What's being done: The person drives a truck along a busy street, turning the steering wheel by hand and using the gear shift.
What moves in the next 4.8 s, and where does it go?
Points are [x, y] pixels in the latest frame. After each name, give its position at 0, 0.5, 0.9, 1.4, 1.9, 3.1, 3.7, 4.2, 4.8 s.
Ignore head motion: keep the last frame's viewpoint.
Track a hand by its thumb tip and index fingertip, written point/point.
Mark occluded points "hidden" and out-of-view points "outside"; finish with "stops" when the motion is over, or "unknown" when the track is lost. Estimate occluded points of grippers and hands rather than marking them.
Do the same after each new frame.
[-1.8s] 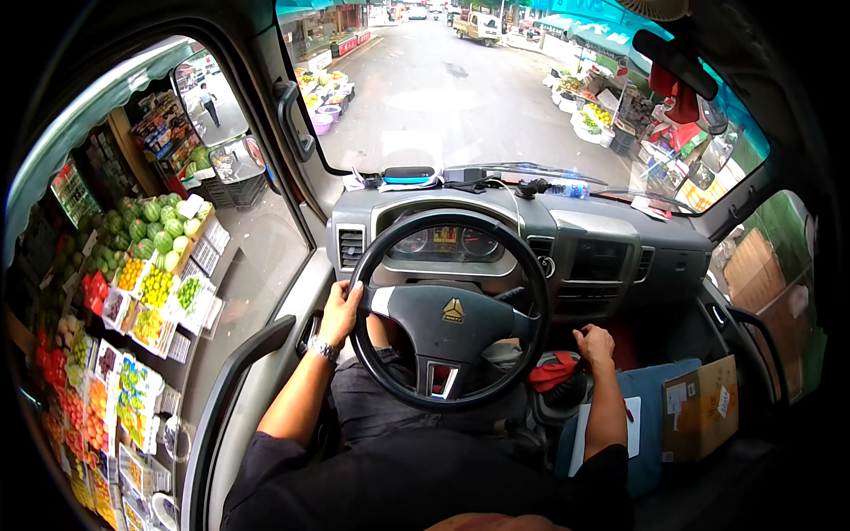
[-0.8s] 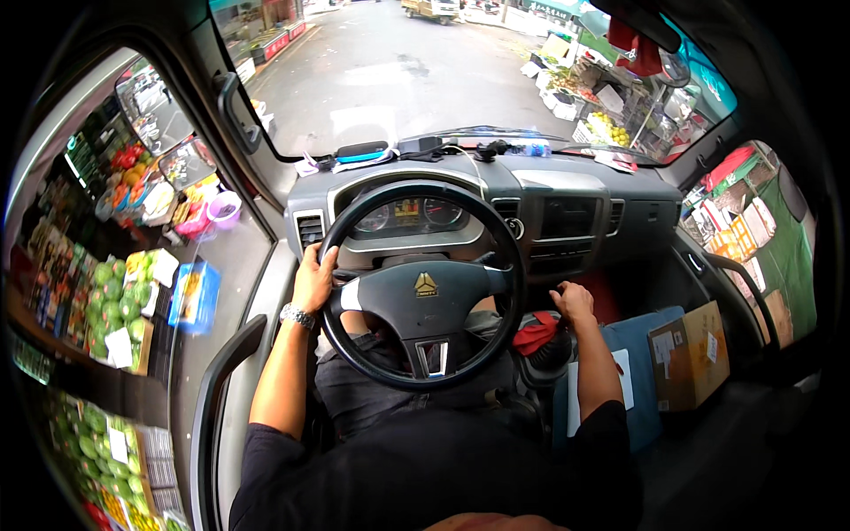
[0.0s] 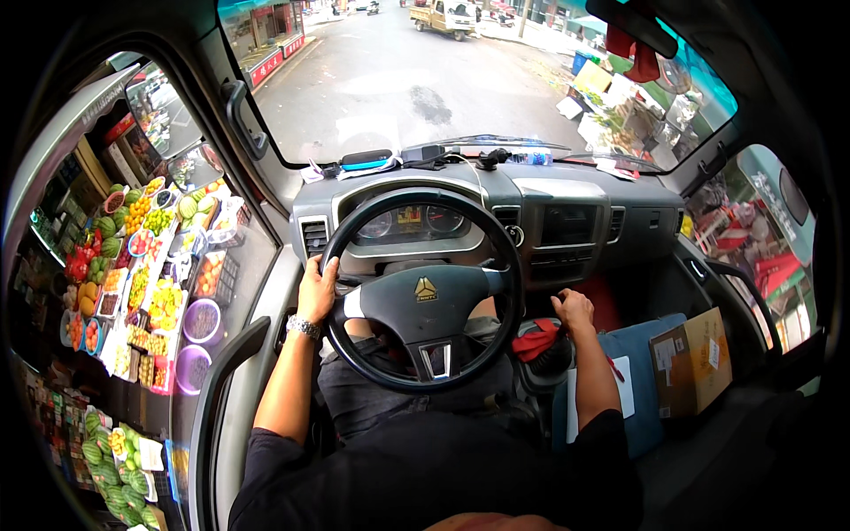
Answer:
black steering wheel: [422, 289] [422, 288] [422, 288] [421, 287] [423, 286] [422, 284] [419, 280] [416, 277] [413, 275]
left hand: [335, 260]/[330, 260] [333, 273]/[326, 272] [336, 268]/[330, 269] [340, 254]/[333, 256] [354, 222]/[340, 219] [341, 249]/[335, 255] [330, 274]/[328, 278] [330, 268]/[328, 272] [324, 264]/[324, 271]
right hand: [553, 299]/[561, 295] [554, 297]/[562, 295] [554, 297]/[562, 295] [555, 294]/[562, 292] [556, 294]/[563, 293] [557, 291]/[564, 291] [555, 290]/[564, 290] [555, 292]/[563, 291] [557, 311]/[568, 316]

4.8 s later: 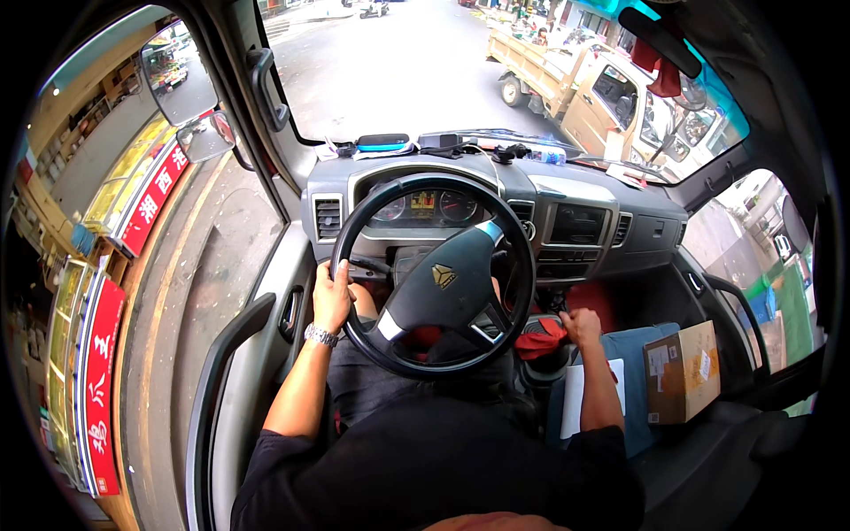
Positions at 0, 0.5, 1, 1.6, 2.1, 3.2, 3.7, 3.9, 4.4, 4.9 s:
gear shift lever with red boot: [560, 335] [549, 332] [554, 351] [553, 346] [550, 346] [543, 338] [541, 339] [539, 340] stops
left hand: [344, 262]/[340, 266] [346, 290]/[342, 291] [346, 302]/[345, 303] [362, 294]/[353, 293] [356, 292]/[349, 289] [345, 288]/[346, 287] [341, 285]/[342, 282] stops
right hand: [561, 314]/[570, 319] [548, 333]/[559, 327] [559, 351]/[563, 350] [559, 339]/[573, 342] [552, 338]/[565, 341] [546, 334]/[557, 339] [542, 335]/[552, 341] stops

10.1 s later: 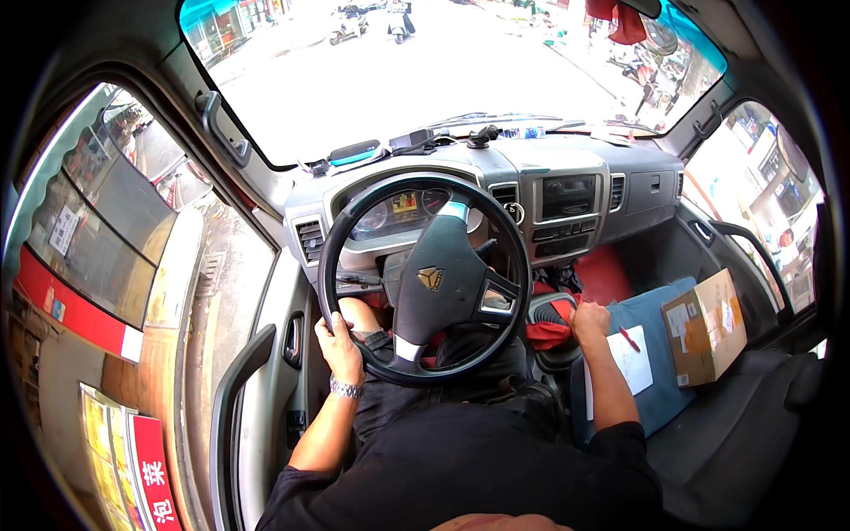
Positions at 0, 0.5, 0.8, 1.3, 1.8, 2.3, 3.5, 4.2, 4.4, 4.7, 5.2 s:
left hand: [333, 314]/[337, 317] [332, 309]/[335, 313] [332, 305]/[334, 308] [329, 292]/[331, 296] [330, 265]/[330, 272] [336, 221]/[328, 229] [488, 180]/[471, 186] [543, 308]/[532, 304] [538, 307]/[527, 302] stops

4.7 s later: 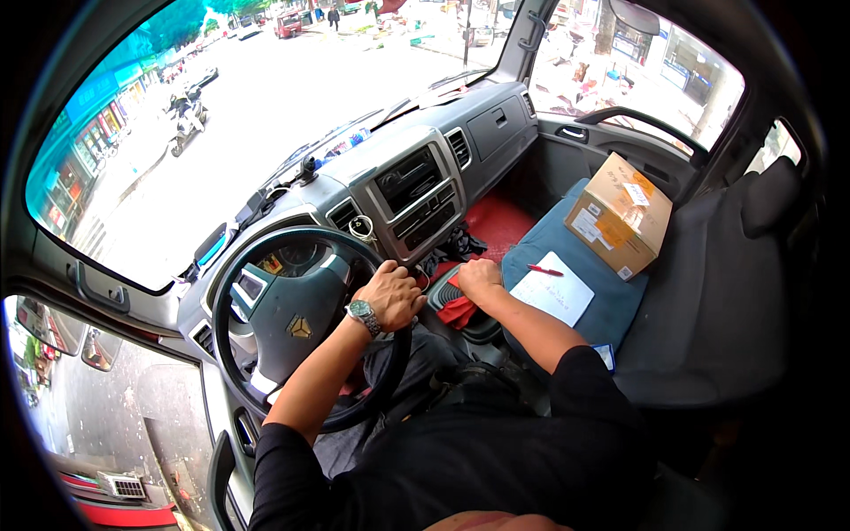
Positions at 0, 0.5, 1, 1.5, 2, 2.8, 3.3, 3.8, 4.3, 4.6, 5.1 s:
black steering wheel: [312, 327] [312, 325] [311, 326] [312, 325] [313, 326] [315, 323] [311, 325] [298, 339] [307, 320] [316, 319] [319, 320]
left hand: [424, 299]/[409, 303] [425, 297]/[409, 301] [423, 297]/[409, 301] [436, 334]/[421, 332] [429, 299]/[415, 302] [303, 213]/[300, 227] [241, 265]/[231, 281] [302, 382]/[265, 367] [444, 335]/[423, 294] [407, 238]/[385, 212] [334, 212]/[316, 201]
right hand: [466, 277]/[467, 277] [467, 275]/[468, 276] [466, 274]/[468, 276] [466, 272]/[478, 271] [467, 271]/[481, 270] [470, 268]/[484, 265] [468, 266]/[481, 264] stops

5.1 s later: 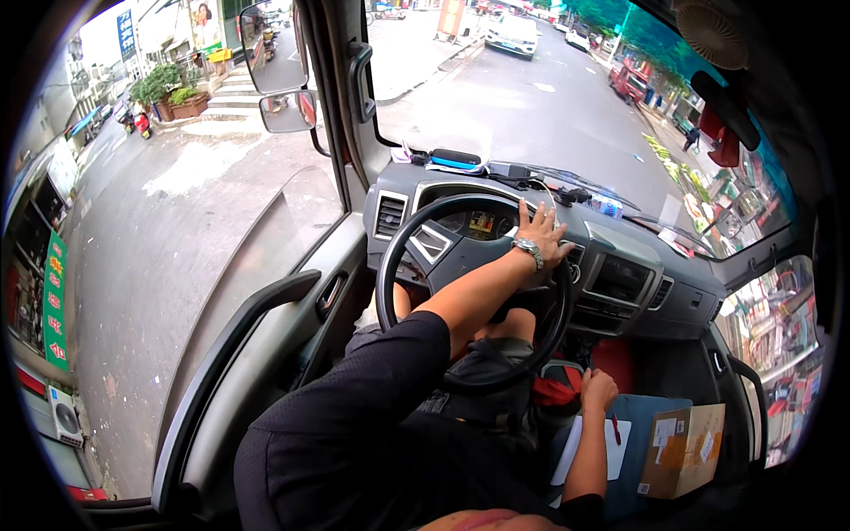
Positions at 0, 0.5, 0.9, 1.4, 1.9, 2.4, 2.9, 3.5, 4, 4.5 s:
gear shift lever with red boot: [578, 388] [578, 388] [580, 388] [583, 376] [557, 392] stops
left hand: [570, 246]/[563, 224] [576, 260]/[564, 246] [568, 350]/[569, 335] [432, 337]/[442, 300] [480, 222]/[486, 193] [527, 382]/[522, 367] [456, 400]/[483, 383] [419, 315]/[422, 295] [425, 335]/[426, 315] [402, 234]/[400, 229]
right hand: [589, 369]/[593, 378] [590, 370]/[595, 379] [590, 370]/[595, 379] [581, 342]/[586, 346] [551, 280]/[552, 284] [414, 398]/[403, 388] [524, 324]/[547, 311] [510, 357]/[520, 354] [534, 341]/[539, 336] [551, 279]/[557, 274]

